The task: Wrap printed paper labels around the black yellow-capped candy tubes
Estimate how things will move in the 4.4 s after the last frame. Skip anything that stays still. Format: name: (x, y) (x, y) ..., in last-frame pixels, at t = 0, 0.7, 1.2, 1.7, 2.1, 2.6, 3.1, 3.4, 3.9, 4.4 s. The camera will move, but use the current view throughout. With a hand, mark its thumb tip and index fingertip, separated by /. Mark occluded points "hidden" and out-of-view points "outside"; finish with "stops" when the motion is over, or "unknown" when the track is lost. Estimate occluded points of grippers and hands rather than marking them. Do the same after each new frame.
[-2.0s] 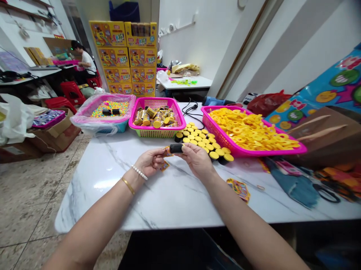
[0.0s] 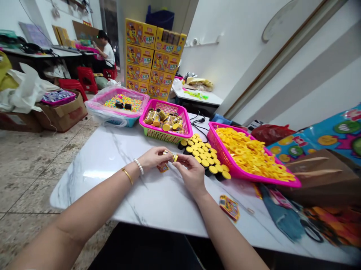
black yellow-capped candy tube: (171, 157) (171, 160) (172, 162) (173, 163) (180, 122) stops
printed paper label: (169, 155) (166, 160) (167, 162) (168, 163) hidden hidden hidden hidden hidden hidden
printed paper label: (163, 167) (163, 167) (163, 167) (163, 167) (163, 167) (164, 164) (156, 144) (159, 145) (163, 152) (168, 160)
left hand: (177, 155)/(172, 159) (176, 154)/(168, 162) (175, 149)/(170, 164) (175, 151)/(172, 166) (168, 154)/(162, 156) (162, 158)/(161, 160) (154, 144)/(149, 143) (156, 146)/(155, 145) (161, 148)/(161, 149) (172, 148)/(168, 156)
right hand: (174, 162)/(176, 155) (169, 165)/(173, 157) (172, 163)/(173, 160) (171, 164)/(174, 162) (177, 132)/(180, 123) (171, 160)/(170, 157) (169, 161)/(167, 157) (168, 160)/(165, 158) (174, 156)/(172, 153) (171, 155)/(170, 154)

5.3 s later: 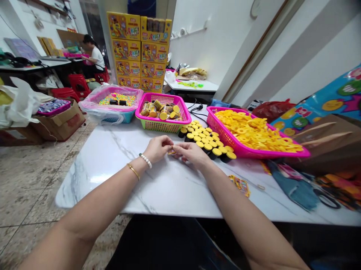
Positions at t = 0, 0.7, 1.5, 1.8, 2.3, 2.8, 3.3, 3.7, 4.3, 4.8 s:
printed paper label: (171, 151) (177, 141) (172, 142) (174, 144) (168, 140) (170, 141) (172, 142) (173, 139) (167, 148) (169, 142)
black yellow-capped candy tube: hidden hidden hidden hidden (185, 138) (180, 142) (179, 144) (179, 140) (171, 148) (170, 143)
left hand: (171, 147)/(172, 146) (172, 136)/(173, 143) (169, 138)/(171, 141) (171, 142)/(174, 142) (166, 138)/(166, 138) (167, 138)/(168, 139) (170, 138)/(169, 141) (176, 139)/(173, 135) (176, 144)/(175, 146) (178, 146)/(174, 144)
right hand: (172, 146)/(170, 149) (180, 137)/(179, 144) (197, 148)/(201, 143) (195, 147)/(200, 141) (186, 139)/(190, 131) (182, 138)/(185, 140) (178, 140)/(185, 142) (178, 144)/(185, 138) (176, 150)/(176, 144) (172, 148)/(174, 144)

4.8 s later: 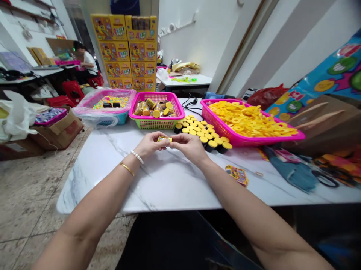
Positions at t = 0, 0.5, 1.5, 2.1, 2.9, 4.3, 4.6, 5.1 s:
printed paper label: (164, 140) (163, 139) (166, 141) (166, 144) (167, 145) (165, 150) hidden hidden
black yellow-capped candy tube: (165, 140) (166, 140) (168, 142) (167, 143) (169, 146) (167, 151) (178, 124) (155, 108)
left hand: (173, 143)/(169, 141) (171, 136)/(168, 141) (174, 143)/(170, 140) (173, 139)/(168, 145) (169, 136)/(167, 143) (166, 131)/(167, 147) (166, 132)/(165, 142) (167, 142)/(167, 145)
right hand: (167, 145)/(169, 141) (167, 143)/(171, 141) (170, 137)/(169, 144) (168, 138)/(170, 145) (172, 145)/(170, 139) (164, 153)/(162, 146) (166, 127)/(168, 122) (152, 112)/(151, 102)

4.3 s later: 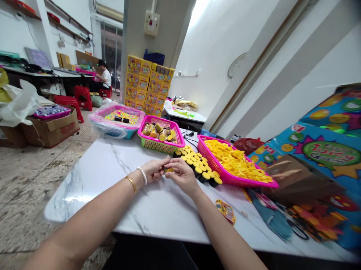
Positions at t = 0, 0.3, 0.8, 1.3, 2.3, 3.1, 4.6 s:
black yellow-capped candy tube: (169, 171) (181, 150) (160, 130) hidden hidden hidden hidden
cluster of black yellow-capped tubes: (198, 165) (198, 165) (198, 165) (198, 165) (198, 165) (198, 165) (190, 163)
left hand: (171, 153)/(168, 167) (170, 154)/(165, 163) (167, 163)/(166, 166) (168, 165)/(167, 165) (175, 170)/(168, 178) (176, 162)/(171, 163) (186, 160)/(180, 150)
right hand: (166, 173)/(165, 166) (171, 150)/(172, 146) (158, 133)/(159, 124) unknown

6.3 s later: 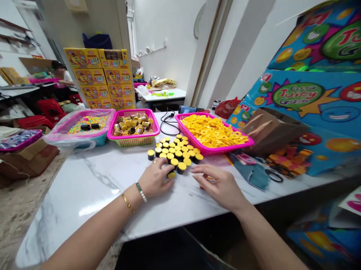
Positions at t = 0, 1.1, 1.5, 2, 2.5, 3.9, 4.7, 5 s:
black yellow-capped candy tube: (171, 176) (154, 176) (150, 178) (149, 182) (149, 182) (149, 182) (151, 178) (139, 179)
stack of printed labels: (209, 178) (203, 184) (206, 184) (206, 183) (204, 188) (206, 188) stops
small bunch of printed labels: hidden hidden hidden hidden hidden (204, 186) (170, 187) (165, 186)
left hand: (171, 180)/(175, 168) (156, 182)/(158, 178) (155, 179)/(154, 163) (152, 173)/(151, 165) (159, 176)/(158, 173) (153, 174)/(153, 175) (156, 183)/(156, 176) (144, 185)/(146, 178)
right hand: (198, 173)/(193, 172) (215, 191)/(212, 188) (210, 184)/(207, 183) (207, 181)/(212, 182) (203, 174)/(203, 173) (211, 189)/(210, 182) (168, 189)/(170, 180) (170, 186)/(167, 181)

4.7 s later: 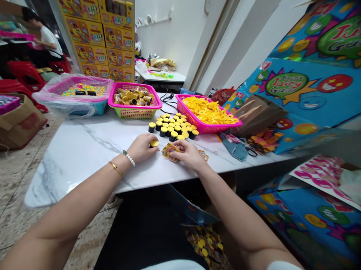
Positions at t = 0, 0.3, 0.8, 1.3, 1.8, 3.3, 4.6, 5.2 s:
black yellow-capped candy tube: (153, 145) (142, 144) (144, 148) (144, 148) (144, 148) (148, 131) (138, 136) (139, 136)
printed paper label: hidden hidden (164, 140) (145, 136) (145, 129) (138, 132) (136, 136) (137, 135)
left hand: (159, 149)/(158, 144) (147, 150)/(149, 145) (150, 138)/(148, 140) (143, 134)/(143, 138) (137, 126)/(139, 132) (137, 131)/(138, 130) (146, 138)/(145, 134) (144, 137)/(144, 134)
right hand: (170, 153)/(171, 148) (171, 152)/(168, 149) (164, 143)/(164, 145) (145, 136)/(146, 136) (149, 125)/(152, 138) (149, 130)/(152, 129) (144, 139)/(144, 136) (142, 141)/(145, 135)

